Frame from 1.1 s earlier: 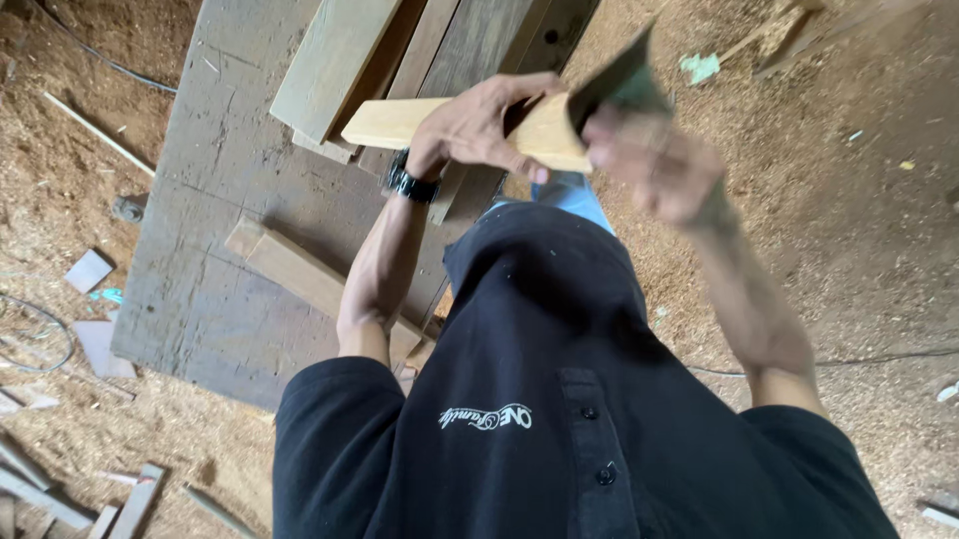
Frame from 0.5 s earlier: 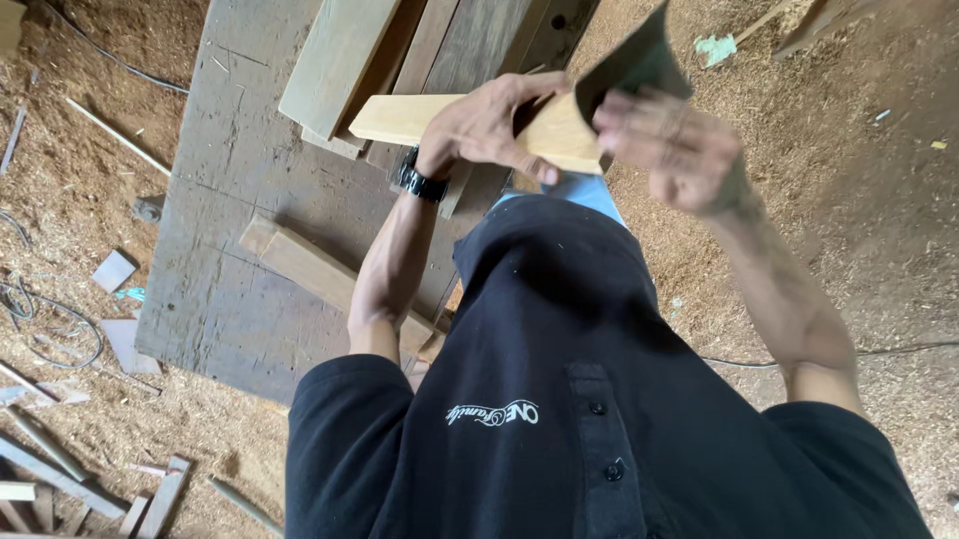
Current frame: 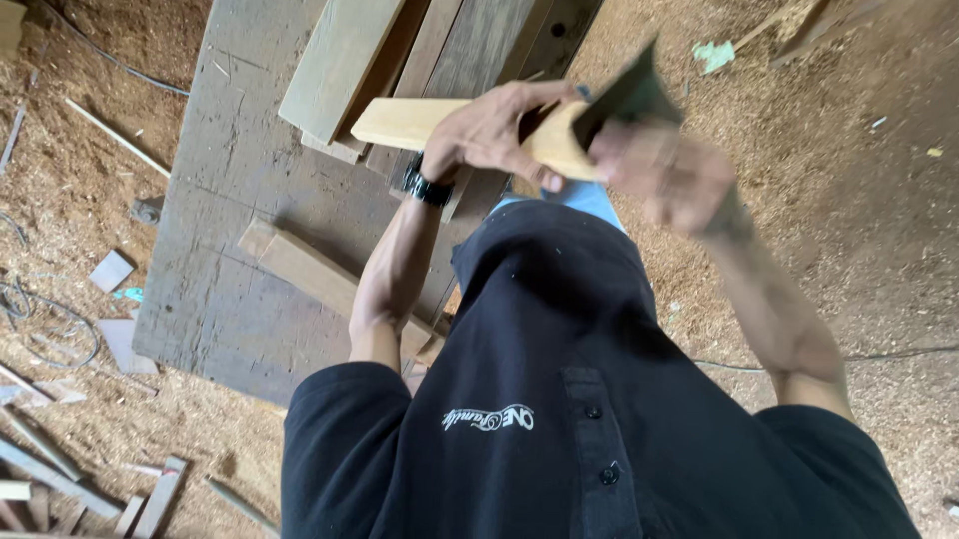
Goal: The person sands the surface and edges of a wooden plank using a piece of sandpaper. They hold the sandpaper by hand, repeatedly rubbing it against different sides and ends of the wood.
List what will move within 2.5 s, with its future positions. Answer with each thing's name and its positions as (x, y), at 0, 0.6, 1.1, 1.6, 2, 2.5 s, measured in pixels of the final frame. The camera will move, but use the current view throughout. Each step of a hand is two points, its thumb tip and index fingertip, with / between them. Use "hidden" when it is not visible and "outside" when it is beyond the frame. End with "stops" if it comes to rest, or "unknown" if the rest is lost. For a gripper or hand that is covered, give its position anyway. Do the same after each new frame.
light wooden plank: (479, 132) (490, 130) (481, 125) (492, 118) stops
dark sandpaper sheet: (629, 99) (650, 73) (635, 90) (620, 115) (634, 80) (651, 46)
left hand: (553, 199)/(592, 110) (563, 193)/(587, 115) (560, 192)/(594, 104) (561, 175)/(581, 91) (580, 154)/(574, 66) (587, 152)/(577, 61)
right hand: (630, 160)/(610, 155) (629, 185)/(607, 187) (638, 152)/(607, 149) (631, 167)/(597, 181) (631, 134)/(607, 127) (613, 118)/(600, 88)

